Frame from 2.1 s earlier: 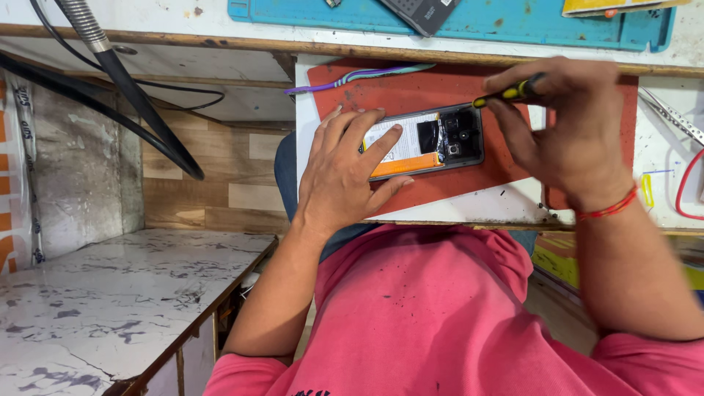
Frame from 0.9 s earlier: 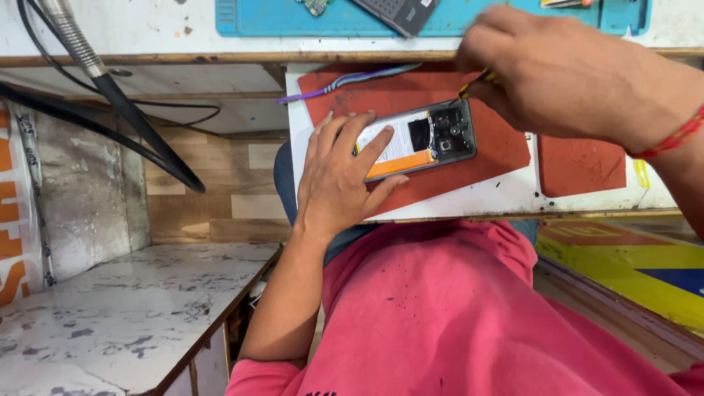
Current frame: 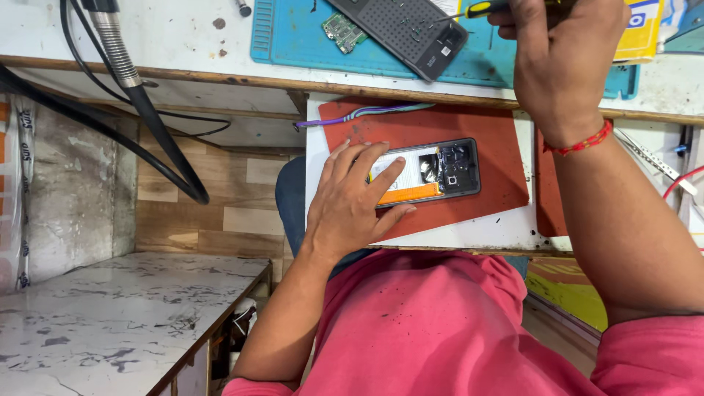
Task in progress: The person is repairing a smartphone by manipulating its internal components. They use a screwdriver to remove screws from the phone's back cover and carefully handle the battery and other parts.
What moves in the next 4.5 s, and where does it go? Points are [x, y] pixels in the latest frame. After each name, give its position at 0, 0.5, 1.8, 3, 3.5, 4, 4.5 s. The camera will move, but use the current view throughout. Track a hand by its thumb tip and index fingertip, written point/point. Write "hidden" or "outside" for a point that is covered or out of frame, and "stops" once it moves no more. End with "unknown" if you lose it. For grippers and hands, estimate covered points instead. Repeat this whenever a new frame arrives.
yellow and black screwdriver: [500, 6] [485, 14] [456, 174] [487, 182] [535, 196] [530, 194] [522, 214]
left hand: [413, 208]/[400, 161] [413, 211]/[400, 162] [387, 184]/[382, 175] [393, 193]/[387, 176] [410, 213]/[397, 175] [411, 215]/[398, 177] [449, 211]/[443, 192]
right hand: outside/[510, 4] [509, 3]/[497, 9] [462, 175]/[490, 166] [494, 182]/[529, 176] [533, 191]/[567, 194] [526, 191]/[553, 192] [530, 221]/[563, 224]

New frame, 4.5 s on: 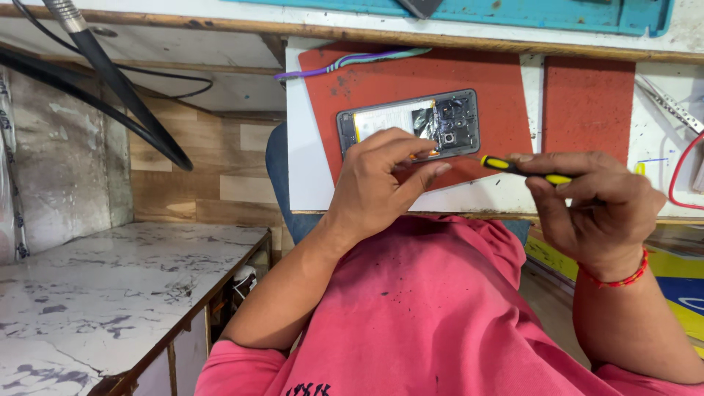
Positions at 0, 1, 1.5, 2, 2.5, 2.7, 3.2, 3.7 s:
yellow and black screwdriver: [523, 169] [517, 181] [517, 178] [526, 172] [542, 156] [541, 156] [537, 154] [499, 136]
left hand: [442, 170]/[435, 149] [429, 175]/[434, 164] [432, 181]/[435, 171] [436, 182]/[436, 157] [436, 174]/[438, 155] [435, 172]/[437, 156] [438, 174]/[438, 158] [420, 168]/[429, 153]
right hand: [531, 178]/[569, 179] [528, 188]/[565, 195] [534, 182]/[584, 170] [542, 180]/[596, 169] [538, 160]/[583, 154] [536, 157]/[580, 153] [532, 156]/[574, 151] [520, 170]/[503, 156]

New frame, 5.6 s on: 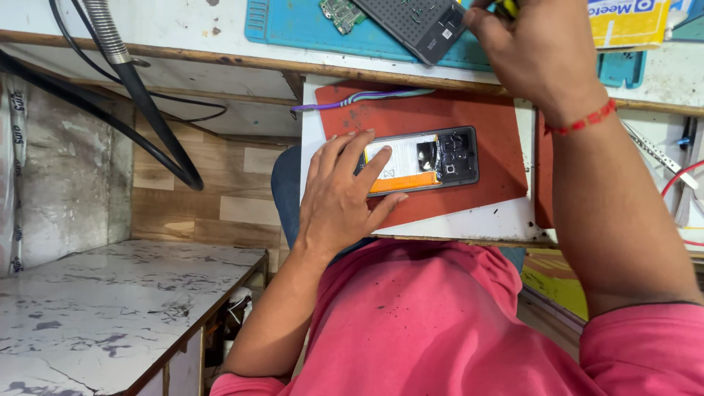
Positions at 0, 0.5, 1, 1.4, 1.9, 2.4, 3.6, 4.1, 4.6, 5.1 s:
yellow and black screwdriver: [506, 7] [495, 15] [484, 23] [461, 178] [452, 179] [453, 187] [502, 180] stops
left hand: [406, 198]/[386, 152] [402, 198]/[384, 151] [403, 198]/[383, 152] [405, 199]/[384, 152] [404, 201]/[382, 155] [403, 202]/[383, 156] [403, 201]/[407, 171] [405, 201]/[407, 171] [424, 200]/[434, 178] [431, 201]/[438, 179]

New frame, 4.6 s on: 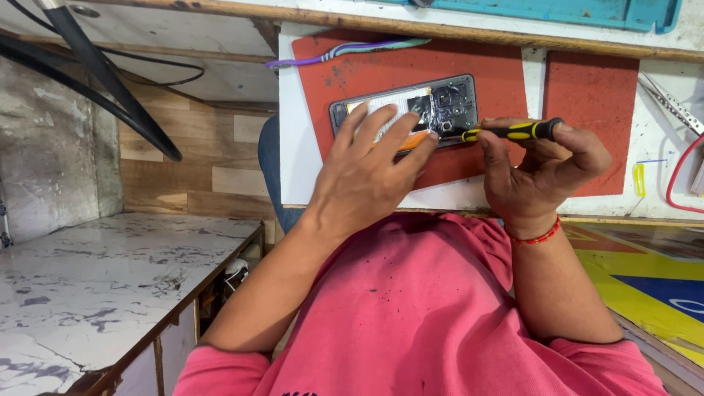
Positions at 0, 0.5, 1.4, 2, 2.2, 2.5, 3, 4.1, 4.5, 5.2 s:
yellow and black screwdriver: [502, 132] [502, 138] [480, 136] hidden hidden hidden [530, 46] hidden hidden hidden
left hand: [415, 162]/[427, 136] [423, 163]/[432, 137] [416, 164]/[412, 142] [398, 159]/[385, 110] [397, 161]/[384, 113] [395, 161]/[382, 113] [396, 166]/[383, 118] stops
right hand: [482, 138]/[551, 133] [486, 141]/[559, 138] [457, 146]/[483, 126] [481, 124]/[486, 101] [486, 123]/[488, 106] [489, 120]/[485, 99] [523, 9]/outside outside outside outside

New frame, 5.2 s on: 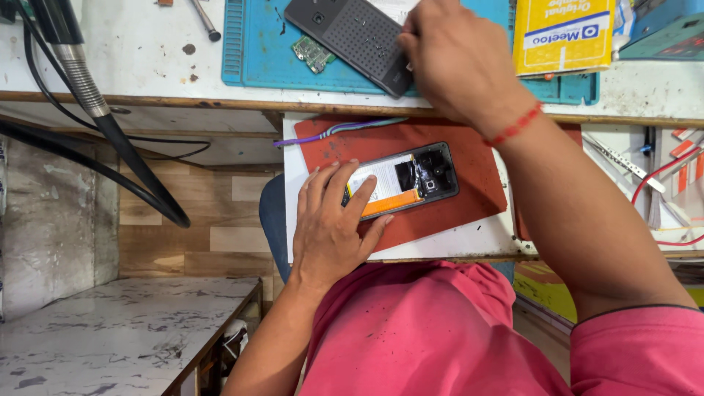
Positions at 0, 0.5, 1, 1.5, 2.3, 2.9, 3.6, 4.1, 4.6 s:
yellow and black screwdriver: hidden hidden hidden [519, 185] [473, 179] [463, 177] [463, 180] [428, 176] hidden
right hand: [403, 40]/[420, 35] [427, 178]/[433, 170] [430, 185]/[423, 178] [510, 180]/[539, 174] [449, 177]/[509, 175] [445, 178]/[496, 180] [442, 178]/[494, 182] [429, 177]/[439, 160] [438, 167]/[431, 146]

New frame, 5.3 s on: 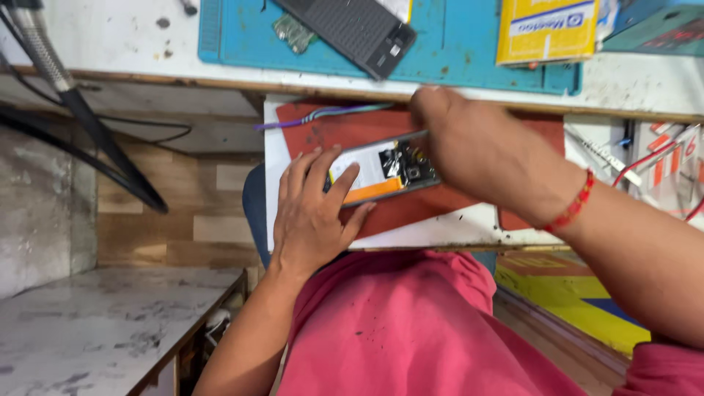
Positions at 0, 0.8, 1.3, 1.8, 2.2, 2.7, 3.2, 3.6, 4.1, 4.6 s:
yellow and black screwdriver: hidden hidden [477, 69] [483, 62] [507, 88] [525, 162] [514, 168] [534, 180] hidden hidden
right hand: [419, 133]/[425, 108] [372, 27]/[376, 24] [369, 28]/[381, 24] [375, 30]/[385, 29] [401, 31]/[414, 29] [428, 138]/[434, 137] [436, 156]/[435, 148] [442, 149]/[435, 135] [460, 134]/[460, 127] [433, 145]/[435, 134]

